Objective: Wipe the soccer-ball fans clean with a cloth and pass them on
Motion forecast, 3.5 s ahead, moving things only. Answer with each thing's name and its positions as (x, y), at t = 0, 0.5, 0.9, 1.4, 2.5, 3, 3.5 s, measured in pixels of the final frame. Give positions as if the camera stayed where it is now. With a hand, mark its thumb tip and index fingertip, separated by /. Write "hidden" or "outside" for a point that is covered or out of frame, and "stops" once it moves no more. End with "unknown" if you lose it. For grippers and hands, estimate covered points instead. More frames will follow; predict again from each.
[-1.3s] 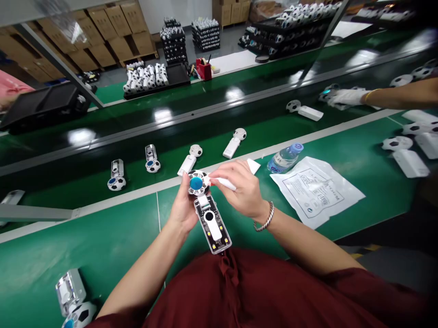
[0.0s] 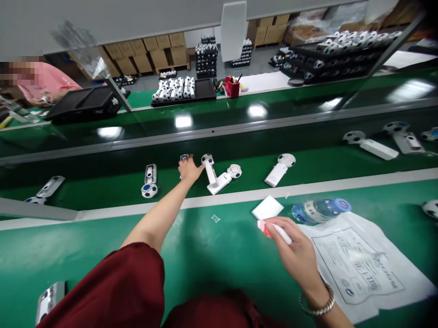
white soccer-ball fan: (185, 162) (173, 181) (144, 262) (153, 288) (169, 183) (181, 171) (181, 171)
white soccer-ball fan: (150, 180) (150, 180) (150, 180) (150, 180) (150, 180) (204, 176) (196, 236)
small white and red wiping cloth with white tube: (274, 230) (255, 240) (191, 240) (176, 239) (251, 219) (255, 212) (246, 211)
left hand: (205, 166)/(195, 159) (180, 183)/(168, 174) (144, 210)/(166, 212) (153, 224)/(172, 224) (164, 164)/(171, 171) (202, 177)/(210, 178) (206, 206)/(209, 205)
right hand: (269, 228)/(264, 228) (248, 234)/(245, 234) (184, 237)/(182, 234) (162, 239)/(165, 232) (244, 214)/(242, 214) (248, 208)/(246, 210) (246, 209)/(244, 206)

